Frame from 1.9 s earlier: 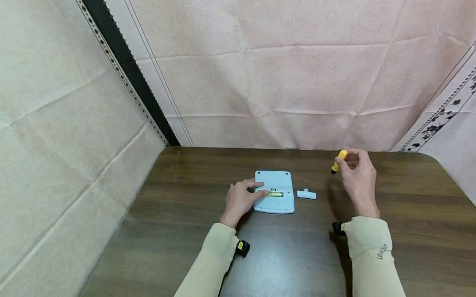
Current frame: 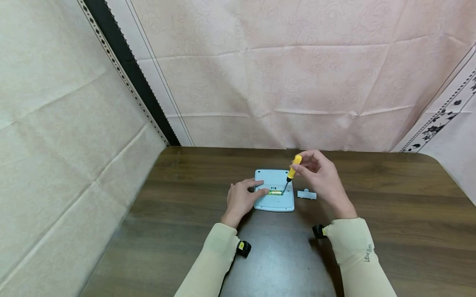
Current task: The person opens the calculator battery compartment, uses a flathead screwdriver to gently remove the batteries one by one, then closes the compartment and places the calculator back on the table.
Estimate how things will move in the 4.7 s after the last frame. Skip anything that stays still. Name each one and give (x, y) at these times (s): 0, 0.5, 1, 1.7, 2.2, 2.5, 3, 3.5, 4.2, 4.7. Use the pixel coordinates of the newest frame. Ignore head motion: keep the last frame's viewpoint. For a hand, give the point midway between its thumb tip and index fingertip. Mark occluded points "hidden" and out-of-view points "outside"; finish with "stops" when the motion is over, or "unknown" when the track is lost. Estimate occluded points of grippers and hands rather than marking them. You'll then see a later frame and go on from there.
right hand: (295, 164) (291, 165) (284, 168) (290, 166) (292, 166) (296, 164) stops

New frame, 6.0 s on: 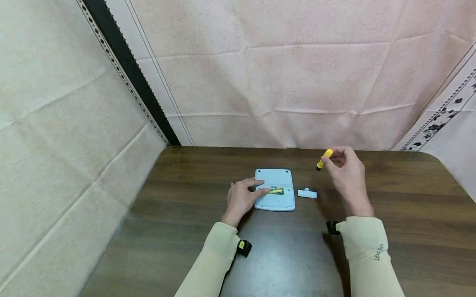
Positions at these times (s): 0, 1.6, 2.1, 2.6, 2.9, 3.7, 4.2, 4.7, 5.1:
yellow-handled screwdriver: (321, 164) (333, 166) (336, 167) (338, 170) (338, 173) (337, 180) (335, 181) stops
right hand: (325, 156) (340, 158) (344, 161) (343, 168) (343, 173) (340, 184) (338, 186) stops

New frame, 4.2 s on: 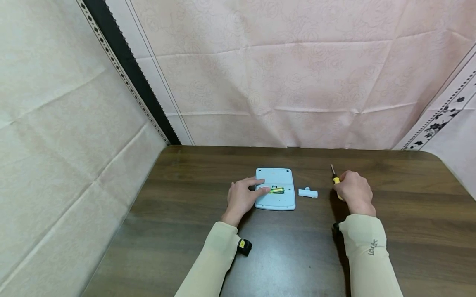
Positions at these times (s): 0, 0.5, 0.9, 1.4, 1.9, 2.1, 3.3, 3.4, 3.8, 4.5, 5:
right hand: (339, 185) (337, 186) (337, 186) (327, 173) (299, 173) (293, 176) (273, 191) (273, 192) (274, 192) (274, 191) (279, 185)

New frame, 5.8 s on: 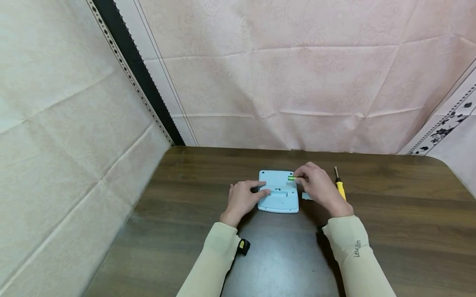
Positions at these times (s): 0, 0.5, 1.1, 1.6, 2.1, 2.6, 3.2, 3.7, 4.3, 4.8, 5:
green and gold battery: (295, 178) (299, 176) (302, 175) (304, 176) (305, 180) (305, 180) (306, 179) (306, 181) (306, 182) stops
right hand: (294, 179) (299, 176) (302, 175) (304, 177) (306, 181) stops

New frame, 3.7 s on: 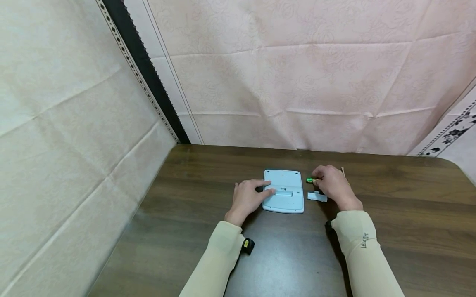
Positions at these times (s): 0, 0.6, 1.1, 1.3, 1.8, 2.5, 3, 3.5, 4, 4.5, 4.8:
light blue battery cover: (318, 197) (318, 197) (318, 197) (318, 197) (318, 197) (318, 197) (317, 197) (316, 198) (316, 197) (316, 189) (308, 184)
right hand: (313, 180) (312, 181) (312, 182) (313, 183) (313, 183) (316, 190) (315, 194) (315, 197) (316, 192) (316, 183) (309, 179)

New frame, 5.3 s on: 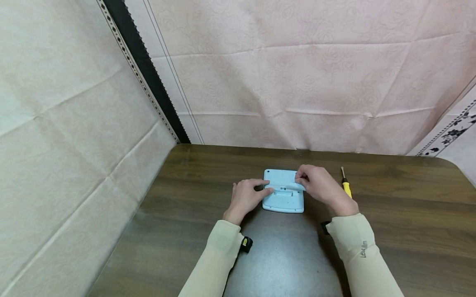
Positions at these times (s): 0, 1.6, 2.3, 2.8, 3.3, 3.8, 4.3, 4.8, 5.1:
light blue battery cover: (295, 186) (283, 192) stops
right hand: (297, 181) (282, 188) (282, 187) (283, 187) (284, 186) (284, 186) (284, 186) (285, 187) (289, 187)

